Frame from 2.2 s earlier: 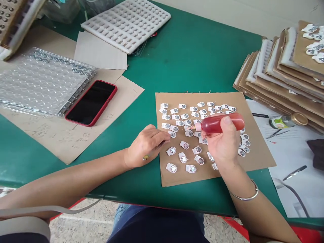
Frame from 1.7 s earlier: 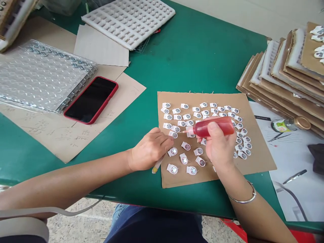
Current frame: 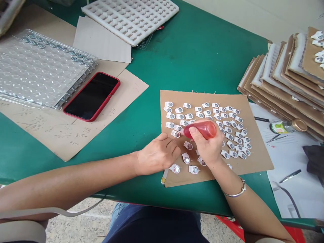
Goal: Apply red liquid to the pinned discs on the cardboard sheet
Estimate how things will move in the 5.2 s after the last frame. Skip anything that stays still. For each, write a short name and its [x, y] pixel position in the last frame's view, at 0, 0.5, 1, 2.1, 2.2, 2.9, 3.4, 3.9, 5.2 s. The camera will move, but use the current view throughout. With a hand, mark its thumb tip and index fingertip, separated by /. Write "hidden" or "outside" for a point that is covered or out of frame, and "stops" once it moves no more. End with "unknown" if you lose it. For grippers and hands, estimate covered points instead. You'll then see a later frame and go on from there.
red squeeze bottle: [200, 130] [202, 130] [203, 133] [205, 135] [205, 135] [204, 138] [205, 139] [203, 139] [235, 130]
thin metal pick with yellow end: [166, 174] [165, 171] [162, 165] [157, 145] [157, 145] [157, 143] [157, 140] [156, 138] [154, 136]
left hand: [177, 148]/[172, 153] [177, 148]/[172, 152] [174, 145]/[171, 150] [171, 140]/[172, 144] [171, 140]/[172, 143] [170, 139]/[172, 142] [171, 138]/[172, 141] [171, 137]/[172, 140] [172, 135]/[172, 135]
right hand: [190, 129]/[194, 125] [192, 128]/[196, 125] [191, 132]/[199, 128] [196, 134]/[201, 129] [195, 134]/[201, 129] [194, 136]/[200, 132] [194, 136]/[200, 132] [193, 137]/[199, 132] [235, 124]/[228, 122]

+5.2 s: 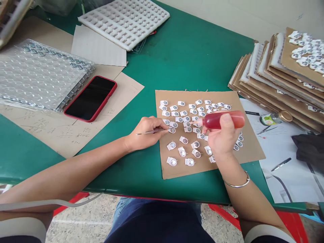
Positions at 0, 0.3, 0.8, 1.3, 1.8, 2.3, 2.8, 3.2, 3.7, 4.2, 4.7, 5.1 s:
red squeeze bottle: [222, 121] [224, 111] [210, 102] [198, 106] [182, 113] [181, 113] [183, 112] [184, 114] [194, 111] [192, 124] [190, 124] [189, 125]
thin metal pick with yellow end: [150, 132] [151, 124] [153, 131] [155, 141] [161, 157] [161, 156] [160, 156] [158, 152] [153, 139] [154, 142] stops
left hand: [167, 131]/[167, 130] [165, 124]/[165, 124] [162, 126]/[164, 127] [163, 130]/[164, 133] [167, 134]/[164, 139] [167, 134]/[164, 139] [166, 133]/[162, 139] [164, 132]/[162, 138] [160, 130]/[163, 133] [160, 131]/[163, 135] stops
right hand: [221, 115]/[216, 114] [226, 104]/[220, 108] [210, 94]/[201, 100] [194, 100]/[191, 103] [173, 113]/[177, 111] [173, 113]/[177, 110] [175, 112]/[180, 109] [174, 113]/[179, 112] [183, 112]/[189, 107] [184, 123]/[188, 117] [182, 123]/[185, 116] [180, 124]/[185, 117]

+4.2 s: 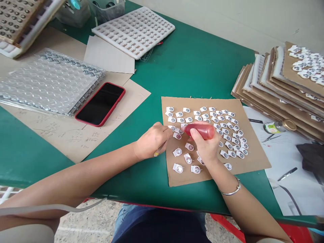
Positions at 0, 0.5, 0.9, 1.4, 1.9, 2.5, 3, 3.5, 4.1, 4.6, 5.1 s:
red squeeze bottle: [199, 131] [197, 130] [197, 132] [196, 133] [197, 132] [196, 132] [194, 132] [203, 129] [243, 125] [247, 124] [229, 116]
thin metal pick with yellow end: [161, 148] [161, 149] [161, 149] [160, 143] [159, 138] [159, 134] [159, 134] [158, 133] [171, 134] [172, 139] [173, 150]
left hand: [167, 137]/[170, 141] [166, 137]/[170, 141] [165, 137]/[168, 141] [169, 135]/[170, 139] [168, 133]/[169, 136] [168, 132]/[169, 134] [168, 132]/[168, 134] [168, 132]/[169, 133] [179, 134]/[179, 135] [180, 136]/[180, 137] [179, 140]/[180, 144]
right hand: [192, 130]/[195, 124] [189, 130]/[193, 123] [188, 131]/[192, 124] [188, 132]/[192, 126] [189, 132]/[192, 125] [188, 132]/[190, 126] [187, 132]/[189, 126] [198, 127]/[198, 122] [251, 117]/[238, 115] [256, 118]/[242, 116] [227, 111]/[220, 114]

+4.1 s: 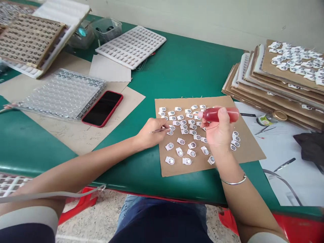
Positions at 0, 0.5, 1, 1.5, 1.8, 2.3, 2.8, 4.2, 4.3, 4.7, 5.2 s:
red squeeze bottle: [219, 115] [221, 115] [204, 109] [188, 118] [185, 119] [184, 119] [184, 119] [190, 119] stops
thin metal pick with yellow end: [161, 130] [162, 135] [164, 145] [167, 156] [166, 156] [166, 157] [166, 157] [165, 154] stops
left hand: [168, 130]/[168, 131] [170, 131]/[170, 133] [169, 135]/[171, 139] [172, 138]/[169, 142] [172, 137]/[169, 143] [172, 137]/[169, 143] [172, 138]/[169, 143] [169, 137]/[169, 141] stops
right hand: [223, 108]/[215, 108] [225, 108]/[218, 108] [201, 104]/[198, 109] [181, 116]/[184, 116] [177, 118]/[182, 117] [176, 118]/[182, 117] [177, 117]/[182, 116] [183, 116]/[187, 115] [182, 116]/[187, 115] stops

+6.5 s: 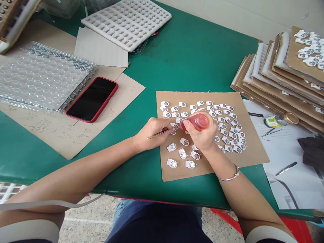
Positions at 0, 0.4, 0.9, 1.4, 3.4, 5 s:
red squeeze bottle: [195, 123] [195, 123] [195, 124] [194, 124] [268, 180] [281, 175]
thin metal pick with yellow end: [159, 134] [159, 130] [159, 129] [160, 128] [123, 100] [123, 100]
dark brown cloth: [312, 153] [312, 153] [312, 153] [312, 153] [312, 153] outside
left hand: [172, 131]/[173, 133] [172, 130]/[172, 131] [172, 129]/[172, 131] [172, 129]/[171, 130] [166, 123]/[164, 121] unknown
right hand: [184, 121]/[192, 118] [184, 122]/[192, 119] [184, 122]/[191, 119] [184, 122]/[191, 119] [267, 191]/[282, 170] outside

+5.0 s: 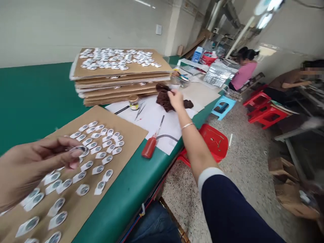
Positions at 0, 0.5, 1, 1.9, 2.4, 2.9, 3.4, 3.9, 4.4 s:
pinned disc on white tab: hidden [137, 116] [146, 109] [139, 113] [137, 113] [138, 114] [137, 113] [136, 108] [135, 112]
dark brown cloth: [166, 99] [157, 91] [157, 106] [148, 110] [144, 113] [144, 116] [142, 115] [149, 107] [148, 110]
right hand: [169, 92]/[170, 92] [156, 95]/[155, 95] [158, 98]/[158, 103] [148, 106]/[146, 106] [142, 106]/[141, 107] [139, 111]/[139, 112] [139, 110]/[139, 109] [153, 99]/[155, 99] [154, 97]/[155, 93]

